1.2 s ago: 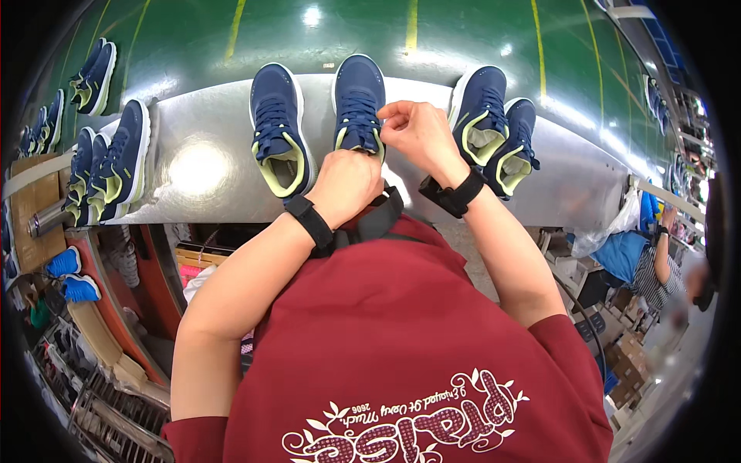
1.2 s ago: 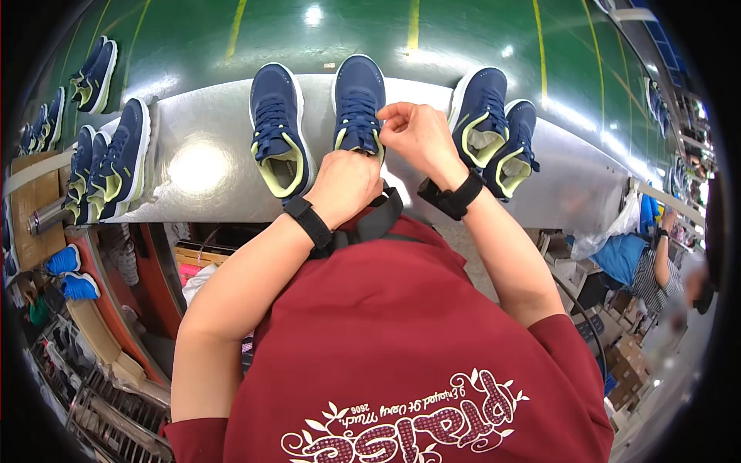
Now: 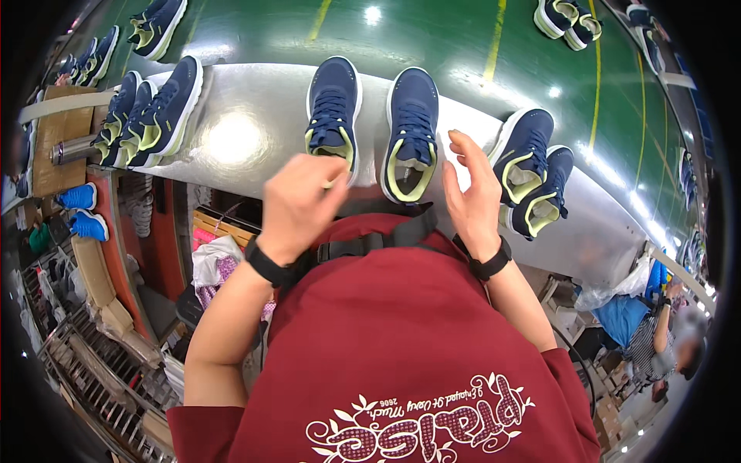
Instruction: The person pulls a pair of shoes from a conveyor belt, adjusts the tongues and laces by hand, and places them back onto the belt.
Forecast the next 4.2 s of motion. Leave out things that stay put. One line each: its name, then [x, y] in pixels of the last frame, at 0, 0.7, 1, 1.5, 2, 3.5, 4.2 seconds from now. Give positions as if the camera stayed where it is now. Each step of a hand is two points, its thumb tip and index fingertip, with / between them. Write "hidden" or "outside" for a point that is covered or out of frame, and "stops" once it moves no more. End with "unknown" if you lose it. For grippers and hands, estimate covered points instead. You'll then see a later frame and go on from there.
left hand: [343, 178]/[344, 168] [318, 160]/[320, 107] [316, 159]/[326, 108] [314, 161]/[326, 107] [315, 161]/[327, 107] [304, 118]/[320, 102] [297, 131]/[309, 114]
right hand: [447, 166]/[452, 135] [345, 149]/[348, 135] [351, 149]/[351, 135] [363, 146]/[366, 128] [347, 155]/[348, 135] [334, 172]/[361, 136] [332, 168]/[357, 133]

